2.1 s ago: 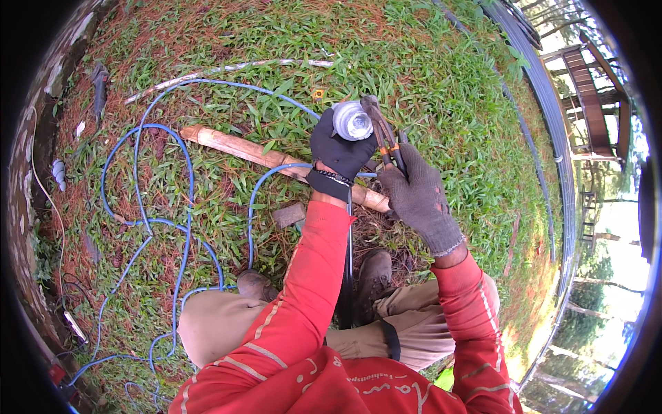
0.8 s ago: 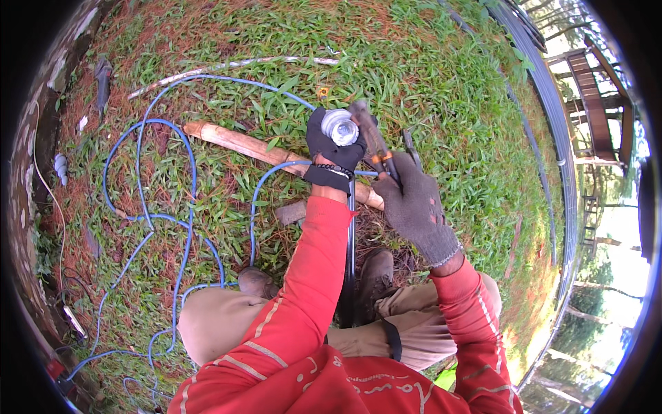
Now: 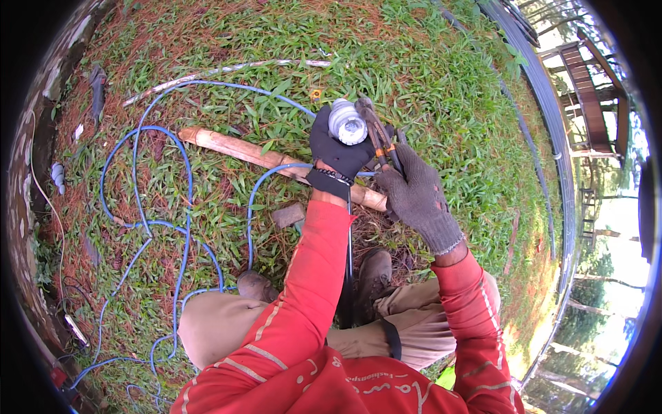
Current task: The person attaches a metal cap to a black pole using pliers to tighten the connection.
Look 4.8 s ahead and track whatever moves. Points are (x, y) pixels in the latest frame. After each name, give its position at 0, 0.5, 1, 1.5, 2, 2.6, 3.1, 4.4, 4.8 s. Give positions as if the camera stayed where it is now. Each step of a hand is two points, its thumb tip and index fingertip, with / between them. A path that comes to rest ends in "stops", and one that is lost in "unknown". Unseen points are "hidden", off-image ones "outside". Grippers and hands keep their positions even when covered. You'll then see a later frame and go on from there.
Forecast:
silver metal finial cap: (348, 123) (338, 128) (335, 127) (334, 127) (340, 127) (338, 129) (333, 127) (326, 128) (350, 118)
pliers with orange and black handles: (380, 139) (386, 125) (363, 146) (386, 129) (377, 139) (375, 139) (383, 126) (362, 151) (383, 135)
left hand: (322, 107)/(345, 97) (314, 105)/(334, 105) (315, 104)/(331, 104) (307, 112)/(330, 107) (312, 107)/(339, 100) (314, 108)/(335, 108) (306, 109)/(326, 109) (298, 114)/(322, 111) (319, 108)/(354, 94)

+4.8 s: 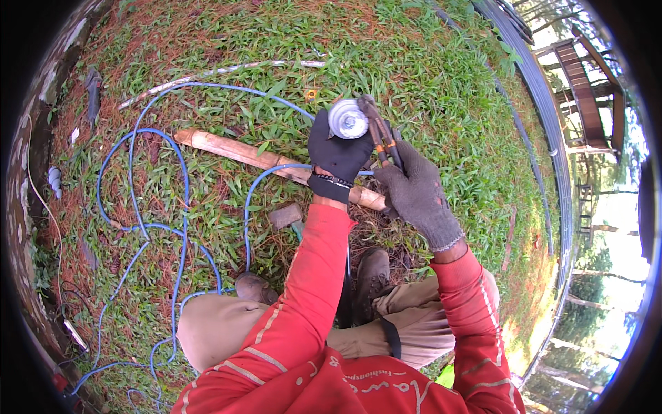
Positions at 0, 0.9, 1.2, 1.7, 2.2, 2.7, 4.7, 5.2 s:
silver metal finial cap: (348, 119) (336, 133) (331, 128) (331, 131) (326, 129) (344, 124) (337, 130) (340, 134)
pliers with orange and black handles: (381, 135) (377, 131) (380, 128) (367, 145) (362, 148) (376, 139) (378, 135) (368, 146)
left hand: (317, 109)/(352, 95) (312, 113)/(327, 114) (303, 112)/(322, 108) (302, 111)/(324, 109) (297, 113)/(322, 108) (314, 110)/(345, 99) (339, 118)/(351, 117) (315, 113)/(344, 107)
right hand: (385, 167)/(392, 165) (379, 175)/(377, 157) (380, 170)/(379, 152) (373, 177)/(373, 167) (376, 177)/(374, 167) (383, 171)/(386, 161) (384, 167)/(387, 159) (378, 176)/(382, 160)

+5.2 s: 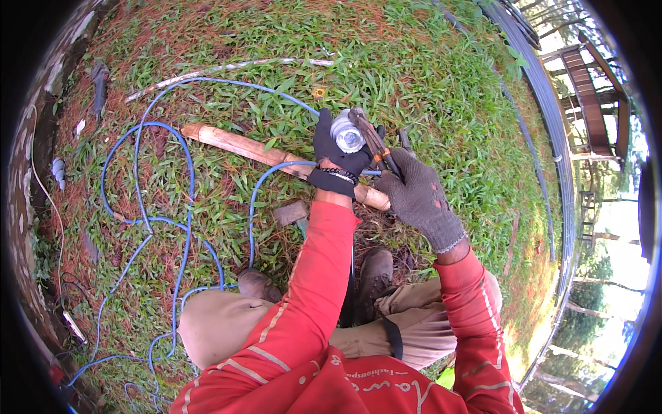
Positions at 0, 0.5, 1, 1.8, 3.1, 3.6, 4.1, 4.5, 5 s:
pliers with orange and black handles: (375, 144) (370, 147) (388, 125) (385, 138) (367, 149) (390, 129) (375, 145) (389, 139) (386, 124)
left hand: (323, 111)/(352, 105) (314, 113)/(339, 109) (312, 114)/(331, 109) (317, 122)/(336, 116) (317, 112)/(337, 110) (316, 118)/(332, 111) (315, 121)/(337, 114) (344, 114)/(362, 105) (314, 115)/(333, 111)
right hand: (386, 175)/(390, 159) (383, 172)/(383, 159) (386, 166)/(386, 152) (386, 172)/(387, 163) (386, 172)/(387, 153) (387, 174)/(386, 157) (385, 175)/(388, 166) (394, 172)/(397, 163) (390, 165)/(392, 144)

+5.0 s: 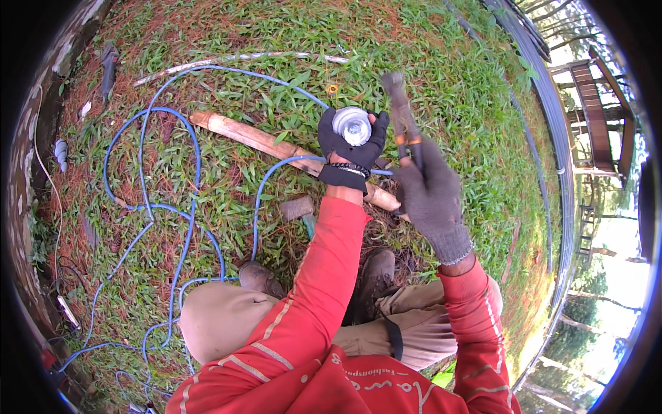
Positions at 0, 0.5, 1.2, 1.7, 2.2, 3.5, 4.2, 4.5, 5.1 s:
silver metal finial cap: (352, 126) (348, 131) (346, 130) (366, 124) (362, 131) (354, 124) (355, 124) (355, 126) (348, 125)
pliers with orange and black handles: (404, 124) (383, 147) (394, 137) (403, 138) (407, 124) (400, 135) (414, 119) (406, 128) (395, 135)
left hand: (329, 110)/(349, 108) (325, 115)/(345, 109) (323, 116)/(344, 109) (329, 108)/(369, 103) (338, 109)/(359, 112) (331, 106)/(358, 105) (334, 103)/(352, 106) (331, 105)/(349, 107) (321, 107)/(341, 106)
right hand: (406, 164)/(409, 145) (395, 176)/(394, 152) (396, 176)/(397, 163) (408, 167)/(411, 161) (406, 166)/(412, 141) (403, 171)/(402, 150) (409, 162)/(413, 137) (405, 169)/(406, 147) (395, 174)/(396, 153)

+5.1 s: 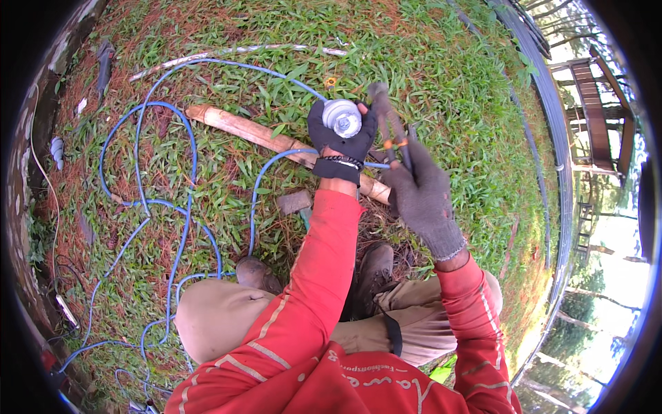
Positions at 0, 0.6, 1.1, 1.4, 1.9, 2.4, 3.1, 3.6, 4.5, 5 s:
silver metal finial cap: (342, 118) (355, 117) (344, 122) (343, 121) (317, 107) (336, 104) (315, 62) (348, 106) (349, 111) (327, 88)
pliers with orange and black handles: (391, 128) (393, 137) (382, 143) (379, 142) (439, 146) (398, 185) (394, 186) (392, 185) (393, 185) (415, 162)
left hand: (315, 101)/(335, 99) (323, 101)/(359, 95) (324, 100)/(343, 101) (323, 102)/(345, 100) (307, 88)/(314, 91) (340, 101)/(339, 92) (325, 61)/(318, 53) (357, 106)/(355, 97) (364, 116)/(354, 109) (322, 70)/(327, 73)
right hand: (391, 168)/(392, 146) (397, 169)/(398, 155) (400, 168)/(401, 141) (397, 172)/(393, 147) (439, 180)/(444, 172) (395, 209)/(395, 205) (389, 209)/(390, 205) (388, 207)/(389, 204) (388, 209)/(388, 204) (413, 185)/(415, 174)

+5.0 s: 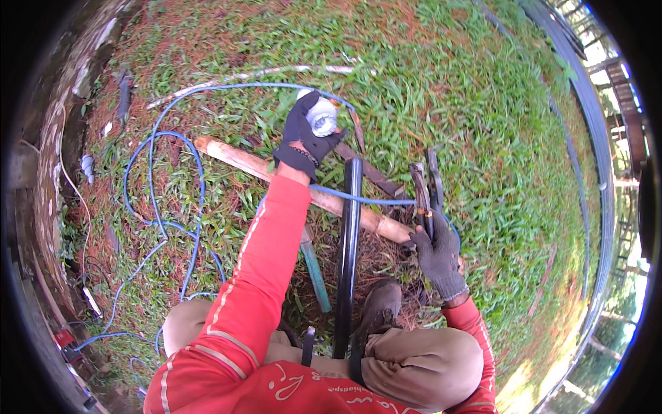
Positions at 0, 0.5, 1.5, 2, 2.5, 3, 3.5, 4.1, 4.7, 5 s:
silver metal finial cap: (321, 115) (341, 127) (367, 148) (365, 145) (366, 142) (368, 147) (362, 141) (366, 152) (370, 150) (362, 145)
pliers with orange and black handles: (422, 200) (368, 141) (397, 177) (382, 177) (374, 176) (382, 180) (392, 181) (381, 189) stops
left hand: (313, 96)/(320, 98) (311, 97)/(330, 98) (330, 114)/(357, 118) (335, 112)/(362, 112) (341, 116)/(358, 118) (341, 113)/(359, 120) (331, 114)/(356, 118) (342, 120)/(357, 122) (348, 121)/(363, 126) (329, 121)/(354, 124)
right hand: (417, 227)/(421, 213) (391, 207)/(388, 135) (410, 239)/(408, 174) (399, 236)/(410, 174) (390, 234)/(396, 173) (396, 235)/(395, 179) (407, 232)/(413, 173) (390, 234)/(400, 181) (392, 235)/(393, 183) (396, 235)/(398, 184)

